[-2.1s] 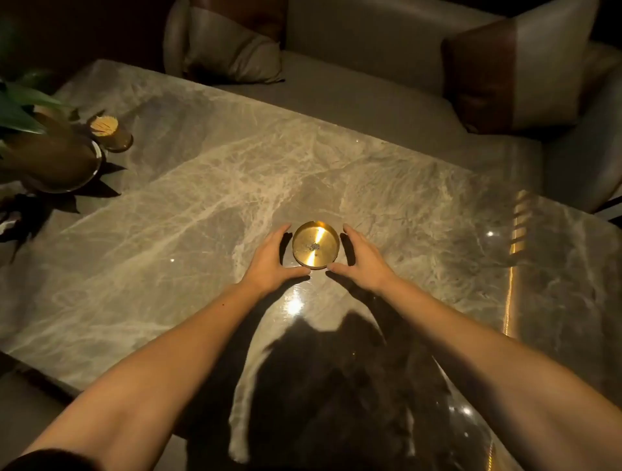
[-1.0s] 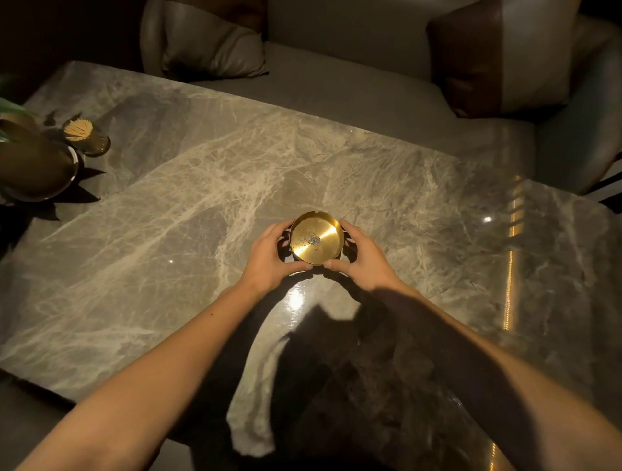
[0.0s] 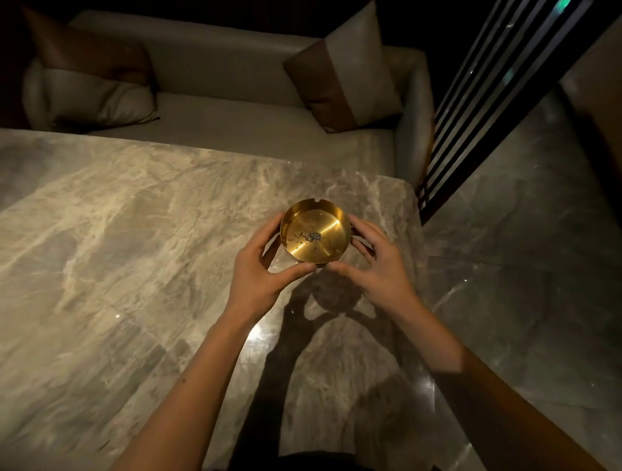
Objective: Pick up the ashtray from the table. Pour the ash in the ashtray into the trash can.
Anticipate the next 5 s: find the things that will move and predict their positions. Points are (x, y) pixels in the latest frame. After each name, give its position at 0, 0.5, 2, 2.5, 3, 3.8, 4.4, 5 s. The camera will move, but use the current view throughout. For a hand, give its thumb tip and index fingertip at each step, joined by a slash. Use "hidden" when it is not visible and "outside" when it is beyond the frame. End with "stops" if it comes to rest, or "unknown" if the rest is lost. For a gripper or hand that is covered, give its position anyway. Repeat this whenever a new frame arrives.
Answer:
round gold metal ashtray: (316, 232) (313, 218) (506, 287) (465, 315) (436, 329) (416, 334) (410, 332) (409, 332)
left hand: (315, 270)/(289, 215) (310, 253)/(290, 201) (509, 311)/(472, 276) (467, 325)/(446, 305) (436, 334)/(427, 325) (414, 332)/(407, 334) (401, 325)/(399, 332) (408, 345)/(394, 324)
right hand: (326, 268)/(344, 214) (322, 254)/(346, 203) (522, 308)/(523, 285) (478, 325)/(475, 315) (445, 335)/(441, 331) (425, 337)/(423, 338) (419, 339)/(417, 334) (419, 340)/(414, 332)

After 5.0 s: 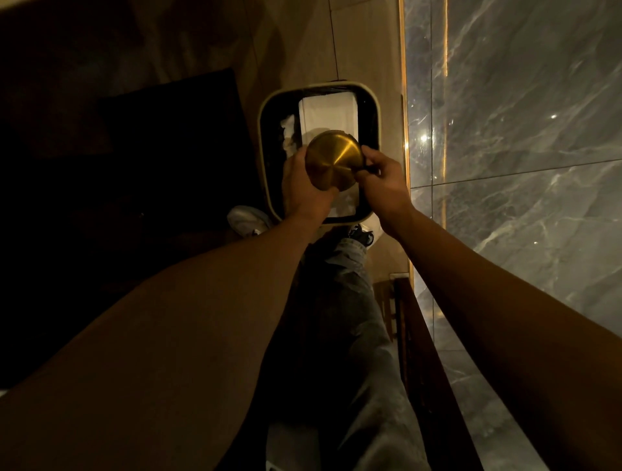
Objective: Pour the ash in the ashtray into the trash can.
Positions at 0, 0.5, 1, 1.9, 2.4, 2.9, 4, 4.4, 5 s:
round gold metal ashtray: (334, 160) (334, 162) (336, 159) (331, 163) (328, 162) (338, 156) (331, 162) (330, 156) (335, 144)
left hand: (337, 189)/(304, 148) (339, 197)/(307, 133) (348, 194)/(317, 128) (348, 194)/(320, 140) (346, 193)/(320, 141) (349, 189)/(328, 133) (347, 195)/(324, 140) (344, 190)/(323, 132) (354, 176)/(318, 125)
right hand: (358, 173)/(351, 154) (357, 163)/(350, 150) (354, 156)/(348, 151) (335, 172)/(325, 133) (340, 164)/(329, 120) (341, 168)/(333, 127) (340, 168)/(331, 126) (343, 180)/(333, 140) (365, 149)/(362, 129)

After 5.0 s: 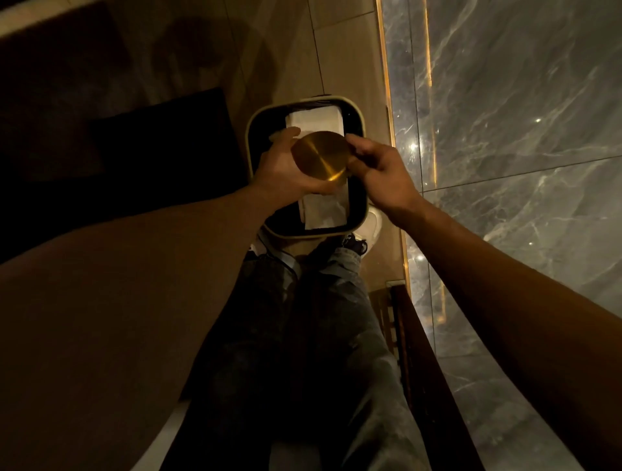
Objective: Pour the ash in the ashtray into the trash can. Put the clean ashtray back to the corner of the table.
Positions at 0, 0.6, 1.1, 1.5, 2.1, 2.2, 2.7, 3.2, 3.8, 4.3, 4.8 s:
round gold metal ashtray: (322, 156) (339, 172) (372, 148) (493, 109) hidden hidden hidden hidden hidden hidden hidden
left hand: (341, 187)/(304, 139) (324, 141)/(324, 151) (372, 178)/(347, 114) (452, 203)/(419, 47) unknown
right hand: (351, 160)/(347, 141) (367, 155)/(361, 154) (413, 134)/(403, 129) (538, 164)/(569, 51) unknown

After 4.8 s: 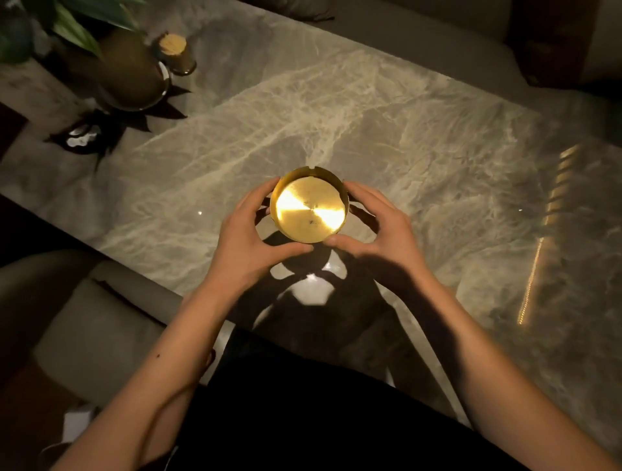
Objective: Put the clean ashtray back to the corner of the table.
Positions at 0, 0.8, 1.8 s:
round gold metal ashtray: (309, 205) (89, 151) (84, 177)
left hand: (306, 248)/(277, 177) (89, 185)/(70, 140) (86, 204)/(73, 169)
right hand: (319, 239)/(333, 182) (97, 177)/(114, 137) (93, 196)/(106, 164)

